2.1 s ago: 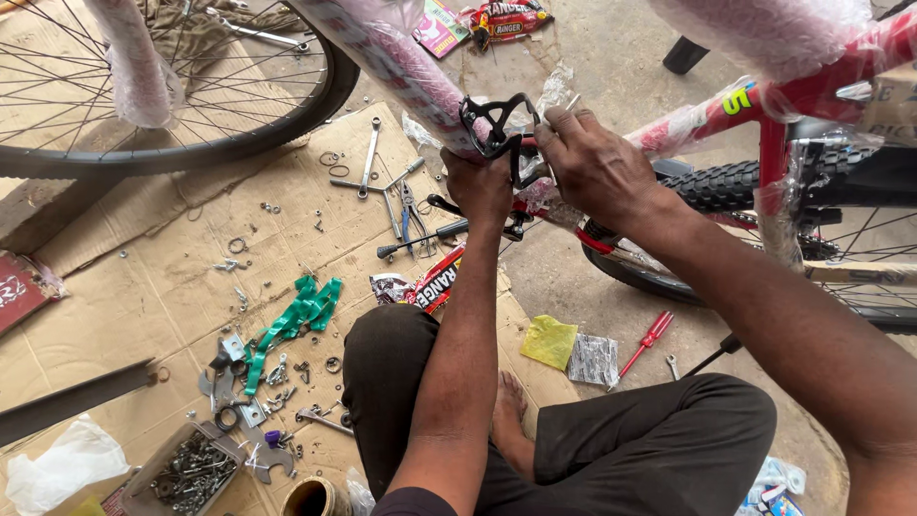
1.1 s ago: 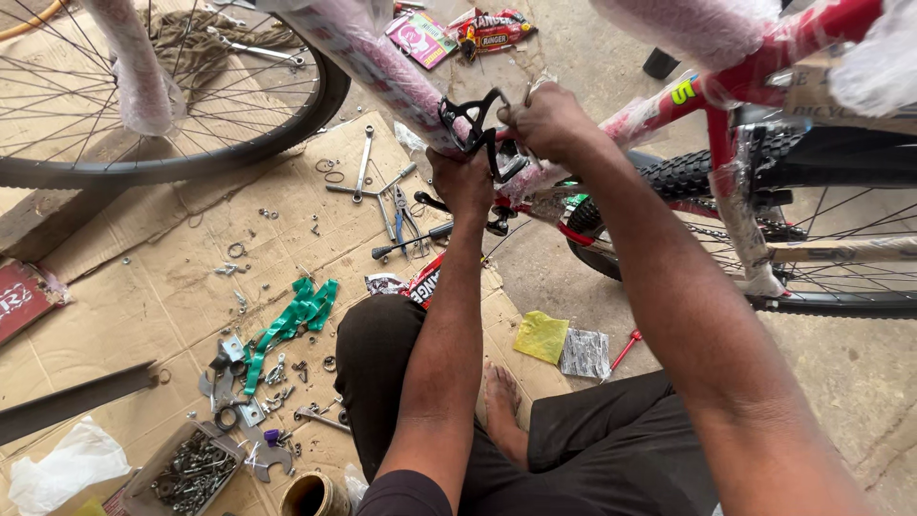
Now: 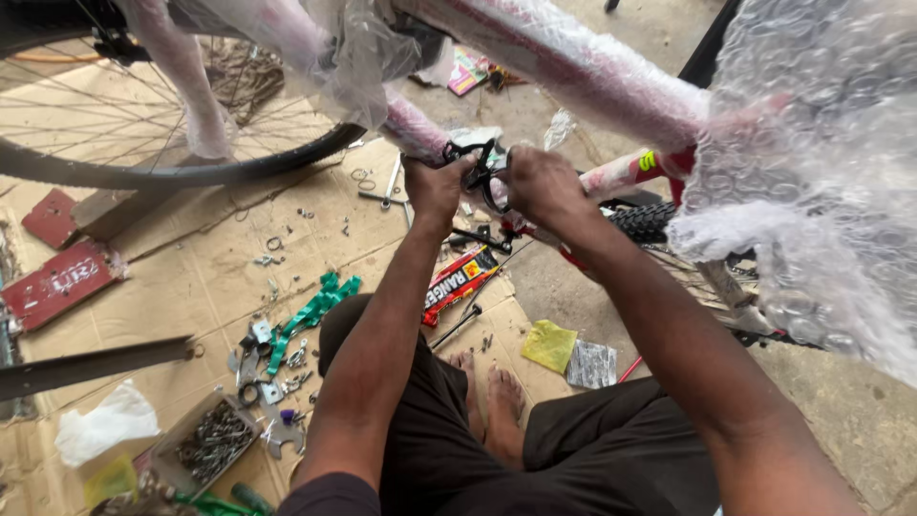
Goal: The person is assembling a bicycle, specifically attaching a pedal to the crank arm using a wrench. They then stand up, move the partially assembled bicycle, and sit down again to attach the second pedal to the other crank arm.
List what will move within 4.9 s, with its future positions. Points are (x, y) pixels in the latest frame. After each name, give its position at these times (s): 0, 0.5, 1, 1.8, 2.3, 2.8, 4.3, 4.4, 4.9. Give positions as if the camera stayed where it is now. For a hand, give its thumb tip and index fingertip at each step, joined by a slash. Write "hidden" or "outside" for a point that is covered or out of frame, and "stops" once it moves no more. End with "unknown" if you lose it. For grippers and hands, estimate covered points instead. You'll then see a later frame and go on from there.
Y-shaped hex wrench: (502, 172) (521, 180) (487, 157) (499, 166) (504, 158) (498, 164) (492, 171) (496, 160) (492, 148)
left hand: (473, 154)/(439, 140) (480, 157)/(442, 138) (481, 159)/(441, 144) (491, 161)/(445, 147) (476, 167)/(416, 152) (475, 162)/(480, 153) (488, 192)/(498, 161) (484, 193)/(502, 162) (476, 183)/(490, 159)
right hand: (508, 172)/(520, 180) (516, 177)/(522, 184) (496, 170)/(486, 159) (510, 175)/(496, 164) (500, 147)/(511, 131) (512, 156)/(519, 114) (496, 170)/(514, 153) (495, 155)/(506, 176) (483, 152)/(510, 161)

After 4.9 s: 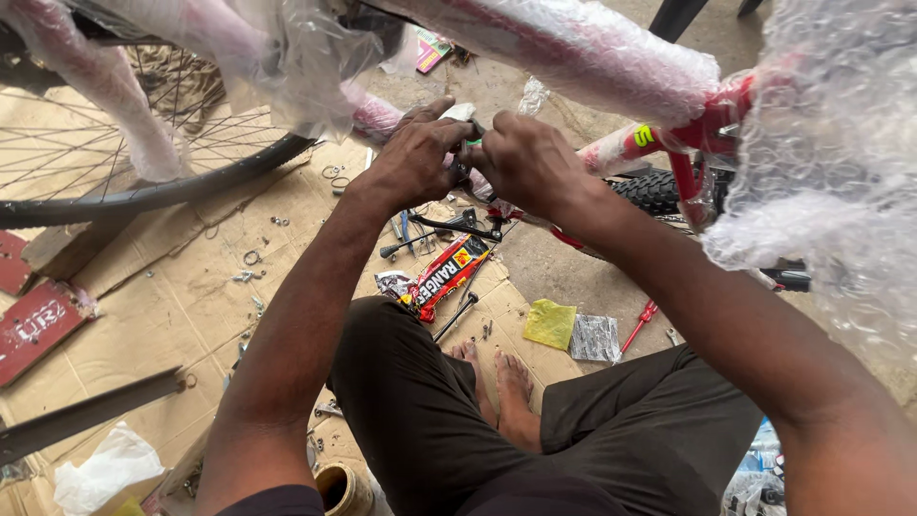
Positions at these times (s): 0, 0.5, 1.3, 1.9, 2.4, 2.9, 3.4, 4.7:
Y-shaped hex wrench: (476, 142) (482, 154) (482, 159) (480, 165) (475, 158) (484, 187) (483, 175) (478, 151)
left hand: (461, 179)/(474, 151) (464, 182)/(479, 152) (469, 181)/(480, 147) (463, 177)/(480, 151) (466, 177)/(479, 147) (468, 181)/(478, 173) (472, 188)/(483, 159) (456, 172)/(460, 155)
right hand: (467, 149)/(496, 153) (470, 151)/(498, 160) (483, 149)/(506, 164) (477, 173)/(494, 178) (469, 158)/(499, 164) (506, 187)/(490, 153) (473, 146)/(496, 168) (461, 130)/(465, 165)

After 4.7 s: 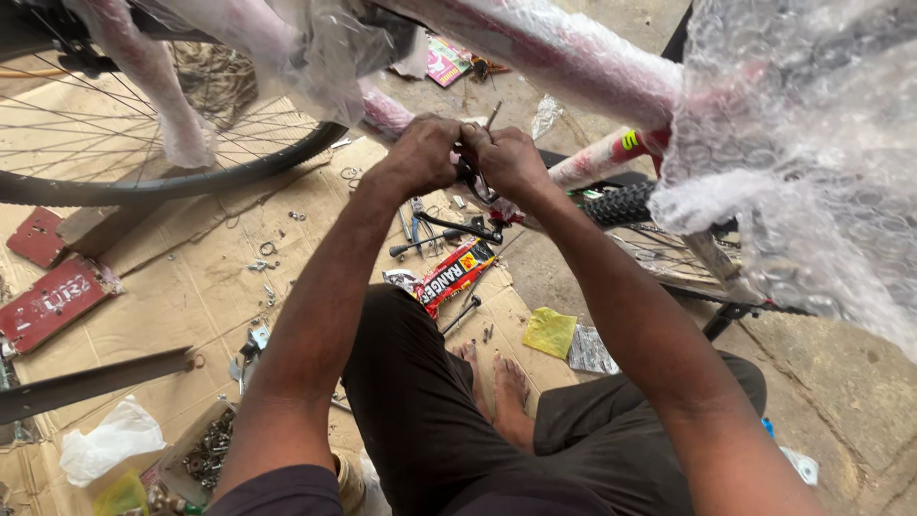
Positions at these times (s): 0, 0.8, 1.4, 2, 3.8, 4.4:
Y-shaped hex wrench: (481, 139) (477, 160) (474, 139) (483, 135) (515, 246) (515, 246)
left hand: (462, 168)/(466, 153) (471, 176)/(480, 164) (469, 150)/(471, 142) (365, 128)/(366, 125) (382, 216)/(367, 220) (444, 479)/(440, 467)
right hand: (468, 127)/(470, 163) (486, 148)/(477, 156) (468, 145)/(478, 148) (484, 143)/(495, 152) (602, 310)/(600, 303) (594, 240)/(586, 236)

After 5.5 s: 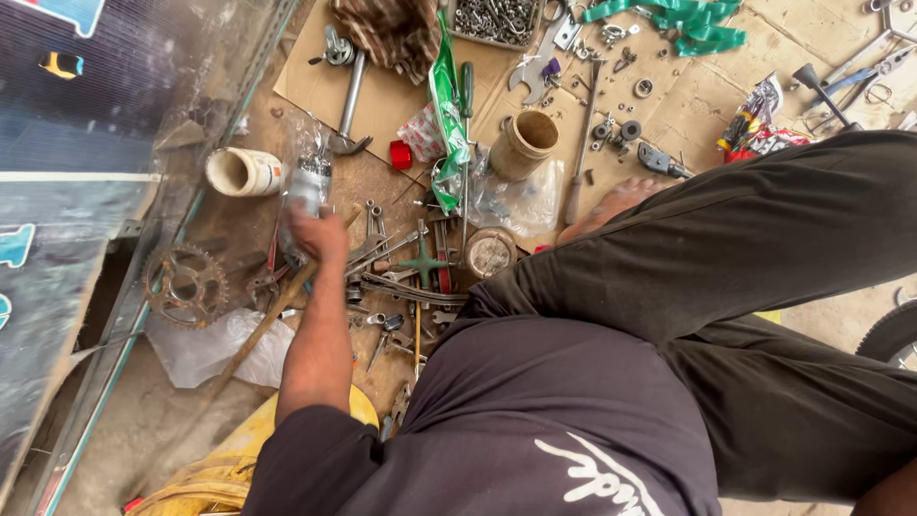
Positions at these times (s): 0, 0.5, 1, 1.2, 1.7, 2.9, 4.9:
red bicycle in bubble wrap: (891, 337) (891, 337) (891, 337) (891, 337) (891, 337) (891, 337) outside
plastic-wrapped gray water bottle: (307, 193) (306, 176) outside outside outside outside outside
left hand: (326, 198)/(304, 189) (336, 196)/(292, 190) (809, 121)/(852, 111) outside outside outside outside
right hand: (882, 212)/(877, 211) (907, 266)/(900, 258) (882, 173)/outside outside outside outside outside

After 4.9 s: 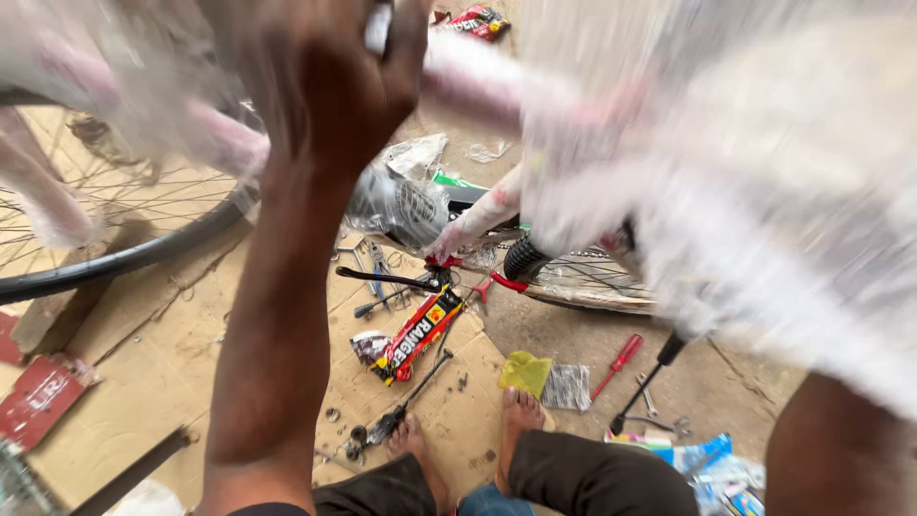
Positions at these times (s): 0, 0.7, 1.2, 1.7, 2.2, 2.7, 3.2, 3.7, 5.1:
red bicycle in bubble wrap: (480, 93) (353, 207) (82, 270) (239, 309) (235, 311) (427, 305) (598, 224) (586, 191) (498, 209)
left hand: (413, 22)/(383, 26) outside outside outside outside outside (231, 464)/(223, 462) outside outside
right hand: (853, 185)/(850, 177) (741, 309)/(729, 308) outside (603, 317)/(672, 211) (572, 304)/(612, 243) (679, 350)/(701, 305) (821, 327)/(897, 262) (821, 328)/outside (807, 359)/outside

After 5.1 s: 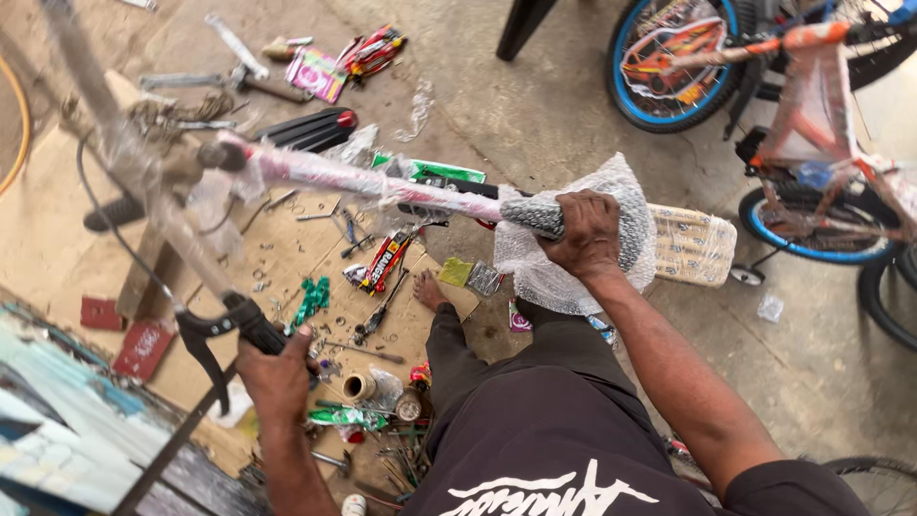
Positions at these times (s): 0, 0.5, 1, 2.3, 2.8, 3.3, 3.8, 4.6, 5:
red bicycle in bubble wrap: (408, 193) (466, 200) (586, 204) (862, 269) outside outside (912, 350) outside outside
left hand: (303, 329)/(277, 331) (348, 320)/(327, 320) (415, 285)/(399, 283) (733, 292)/(714, 274) (837, 344)/(814, 324) (863, 372)/(838, 353) (802, 424)/(788, 409) (845, 482)/(832, 486) (897, 509)/(883, 510)
right hand: (537, 231)/(558, 200) (575, 258)/(601, 236) (660, 273)/(700, 256) (883, 318)/outside outside outside outside outside outside

